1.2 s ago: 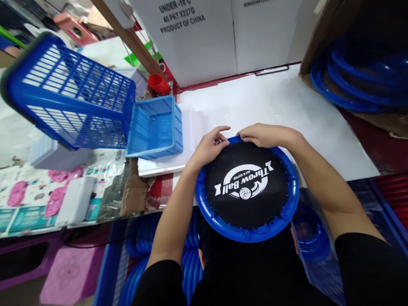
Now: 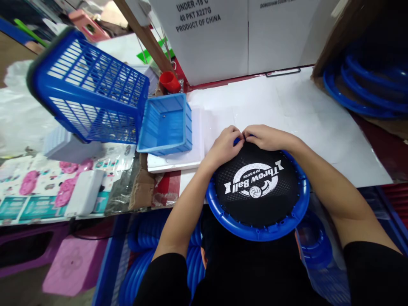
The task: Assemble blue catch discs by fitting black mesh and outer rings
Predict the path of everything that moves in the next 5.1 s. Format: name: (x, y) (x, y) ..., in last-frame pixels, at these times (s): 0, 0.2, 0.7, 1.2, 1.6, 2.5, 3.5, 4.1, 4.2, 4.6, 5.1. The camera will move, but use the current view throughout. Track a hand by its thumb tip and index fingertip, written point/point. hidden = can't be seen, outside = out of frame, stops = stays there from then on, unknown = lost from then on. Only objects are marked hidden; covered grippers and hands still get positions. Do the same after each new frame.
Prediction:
blue disc with black Throw Ball mesh: (257, 186) (257, 185) (257, 185) (255, 180) (255, 169) (252, 167) (252, 170) (241, 177) (246, 189) (253, 228) (248, 225)
blue outer ring: hidden hidden hidden hidden hidden (385, 79) (255, 166) (244, 173) (248, 185) (263, 186) (247, 217)
left hand: (241, 140)/(242, 143) (241, 140)/(242, 142) (242, 146)/(246, 146) (238, 141)/(241, 141) (245, 144)/(248, 135) (247, 142)/(249, 132) (254, 224)/(252, 197) (275, 236)/(234, 171) (261, 246)/(231, 176) (253, 283)/(235, 191) outside/(235, 211)
right hand: (246, 139)/(246, 142) (245, 138)/(246, 142) (250, 137)/(246, 138) (253, 140)/(247, 142) (253, 135)/(246, 135) (378, 91)/(382, 81) (319, 176)/(312, 167) (315, 206)/(297, 186) (322, 215)/(301, 192) (364, 260)/(335, 224) outside/(329, 260)

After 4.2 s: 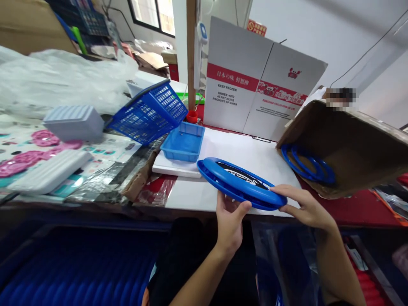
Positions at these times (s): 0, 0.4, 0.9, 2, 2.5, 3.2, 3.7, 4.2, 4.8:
blue disc with black Throw Ball mesh: (240, 184) (245, 197) (242, 198) (244, 197) (245, 195) (235, 201) (234, 207) (230, 209) (237, 236)
blue outer ring: (242, 182) (252, 178) (242, 193) (245, 191) (247, 195) (235, 201) (234, 208) (230, 209) (237, 237)
left hand: (251, 198)/(232, 177) (248, 207)/(233, 186) (243, 216)/(233, 195) (246, 215)/(232, 189) (250, 218)/(231, 188) (228, 219)/(218, 215) (220, 229)/(209, 225) (214, 236)/(205, 227) (213, 241)/(208, 237)
right hand: (276, 208)/(267, 191) (288, 207)/(278, 191) (289, 236)/(277, 215) (292, 229)/(281, 214) (292, 230)/(280, 217) (254, 248)/(242, 246) (269, 222)/(271, 217) (264, 223)/(260, 222) (272, 257)/(264, 228)

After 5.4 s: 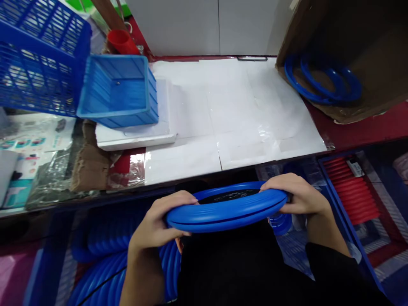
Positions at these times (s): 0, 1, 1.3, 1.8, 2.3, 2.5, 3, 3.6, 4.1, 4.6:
blue disc with black Throw Ball mesh: (226, 201) (225, 205) (219, 210) (217, 207) (214, 211) (227, 201) (225, 205) (213, 203) (225, 204) (202, 208)
blue outer ring: (226, 202) (225, 207) (219, 212) (217, 209) (214, 214) (227, 203) (225, 207) (213, 207) (225, 207) (202, 208)
left hand: (192, 231)/(199, 200) (204, 242)/(203, 209) (196, 248)/(199, 213) (207, 232)/(208, 210) (176, 219)/(193, 206) (186, 231)/(196, 202) (201, 232)/(196, 203) (193, 242)/(199, 204) (212, 246)/(212, 209) (131, 238)/(163, 200)
right hand: (270, 206)/(259, 193) (266, 219)/(254, 198) (259, 226)/(247, 199) (234, 226)/(227, 207) (264, 204)/(254, 188) (265, 208)/(258, 191) (266, 220)/(255, 193) (244, 214)/(235, 190) (238, 233)/(242, 204) (256, 196)/(249, 180)

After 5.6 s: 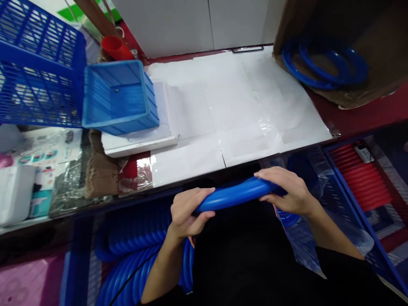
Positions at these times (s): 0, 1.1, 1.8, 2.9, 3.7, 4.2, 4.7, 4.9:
blue disc with black Throw Ball mesh: (236, 192) (236, 191) (229, 195) (211, 194) (257, 217) (234, 202) (237, 190) (242, 190)
blue outer ring: (236, 193) (236, 194) (229, 198) (211, 194) (258, 223) (234, 202) (237, 191) (242, 193)
left hand: (214, 213)/(215, 191) (234, 210)/(233, 194) (226, 213)/(224, 194) (189, 186)/(195, 186) (149, 288)/(174, 225) (217, 211)/(219, 199) (211, 198)/(215, 192) (212, 200)/(221, 187)
right hand: (260, 196)/(258, 171) (250, 203)/(247, 188) (237, 208)/(234, 190) (262, 191)/(256, 175) unknown

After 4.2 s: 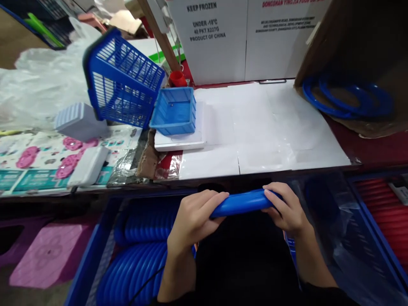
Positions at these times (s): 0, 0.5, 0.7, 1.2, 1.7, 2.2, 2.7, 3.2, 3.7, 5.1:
blue disc with black Throw Ball mesh: (242, 201) (246, 196) (251, 196) (252, 200) (252, 197) (248, 200) (219, 214) (169, 251) (158, 238) hidden
blue outer ring: (242, 201) (246, 197) (251, 199) (252, 202) (252, 200) (248, 201) (219, 216) (169, 254) (158, 238) hidden
left hand: (227, 206)/(230, 195) (222, 199)/(226, 194) (223, 199)/(233, 189) (255, 212)/(252, 200) (245, 216)/(239, 198) (228, 214)/(229, 193) (169, 231)/(175, 219) (154, 230)/(157, 228) (148, 233)/(167, 220) unknown
right hand: (263, 205)/(260, 191) (270, 194)/(270, 187) (278, 195)/(277, 187) (265, 204)/(257, 191) (278, 209)/(278, 187) (271, 206)/(271, 190) (276, 207)/(269, 185) (213, 235)/(192, 232) (198, 240)/(187, 220) (154, 230)/(153, 235)

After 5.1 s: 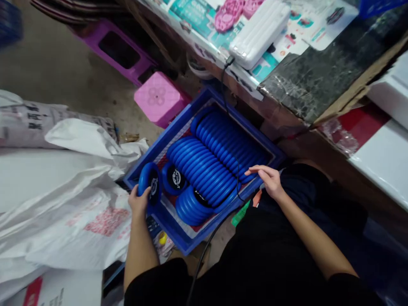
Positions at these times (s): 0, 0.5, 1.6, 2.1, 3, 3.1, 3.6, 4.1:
blue disc with black Throw Ball mesh: hidden (161, 182) (170, 179) (169, 179) (170, 178) (170, 179) (171, 178) hidden
blue outer ring: hidden (160, 182) (169, 179) (168, 179) (169, 178) (169, 179) (170, 178) hidden
right hand: (257, 170)/(248, 169) (236, 169)/(230, 171) (229, 173)/(229, 175) (231, 177)/(231, 177) (232, 180)/(233, 180) stops

